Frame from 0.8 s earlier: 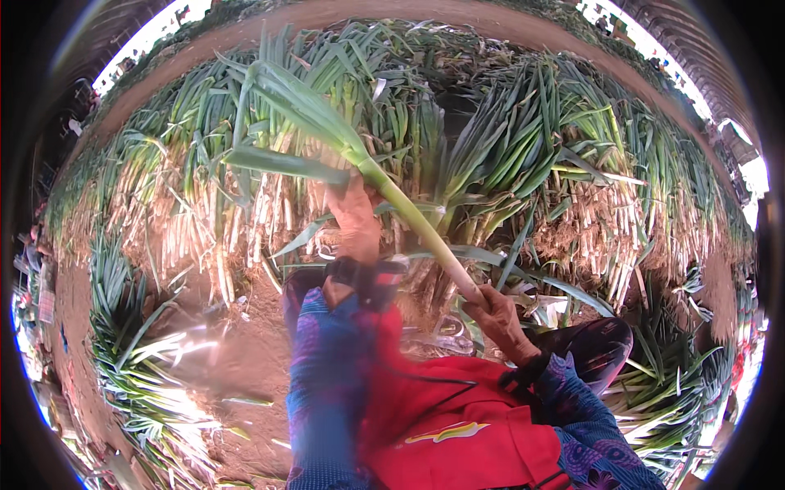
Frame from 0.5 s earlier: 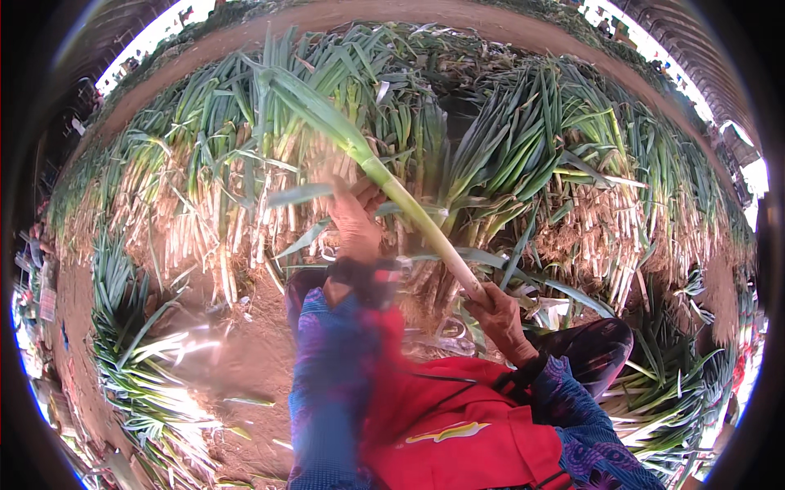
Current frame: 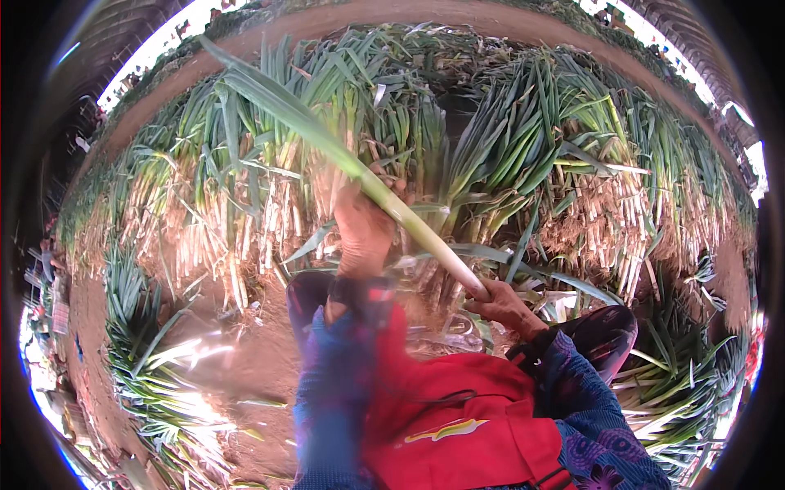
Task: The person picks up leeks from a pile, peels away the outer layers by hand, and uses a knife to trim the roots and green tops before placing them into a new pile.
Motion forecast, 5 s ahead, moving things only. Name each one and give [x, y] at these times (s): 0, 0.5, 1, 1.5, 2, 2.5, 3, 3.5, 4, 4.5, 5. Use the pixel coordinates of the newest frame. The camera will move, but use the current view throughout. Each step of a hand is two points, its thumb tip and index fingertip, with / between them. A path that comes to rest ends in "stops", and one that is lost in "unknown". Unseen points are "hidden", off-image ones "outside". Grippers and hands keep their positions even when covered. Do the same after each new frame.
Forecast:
long leek with white stalk and green top: [365, 180] [423, 158] [418, 155] [412, 158] [412, 160] [421, 156] [457, 147] [450, 163] [395, 198] [394, 201] [364, 214]
left hand: [357, 177]/[380, 168] [412, 179]/[430, 169] [435, 199]/[445, 172] [425, 181]/[433, 176] [428, 179]/[435, 175] [401, 180]/[417, 188] [428, 169]/[437, 169] [495, 210]/[487, 223] [369, 154]/[401, 163] [398, 180]/[398, 178] [322, 156]/[351, 179]
right hand: [469, 304]/[471, 290] [493, 283]/[496, 269] [481, 273]/[488, 262] [476, 286]/[478, 266] [490, 270]/[498, 257] [480, 304]/[475, 304] [500, 305]/[482, 320] [491, 310]/[478, 327] [483, 297]/[464, 320] [445, 214]/[424, 225] [492, 258]/[492, 256]

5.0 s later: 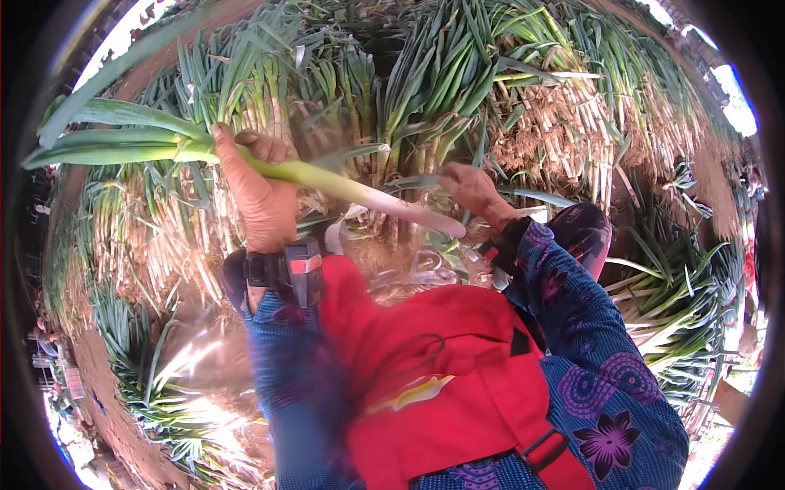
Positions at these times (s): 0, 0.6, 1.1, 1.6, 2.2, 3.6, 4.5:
long leek with white stalk and green top: [272, 167] [271, 174] [270, 181] [272, 184] [280, 182] [243, 194] [254, 186]
left hand: [217, 125]/[253, 137] [211, 132]/[246, 151] [214, 141]/[245, 158] [214, 144]/[241, 159] [227, 138]/[248, 157] [180, 156]/[204, 168] [189, 148]/[200, 165]
right hand: [438, 182]/[439, 181] [402, 220]/[399, 208] [402, 222]/[404, 210] [406, 220]/[406, 211] [398, 226]/[397, 217] [392, 228]/[393, 218] [417, 227]/[410, 208]

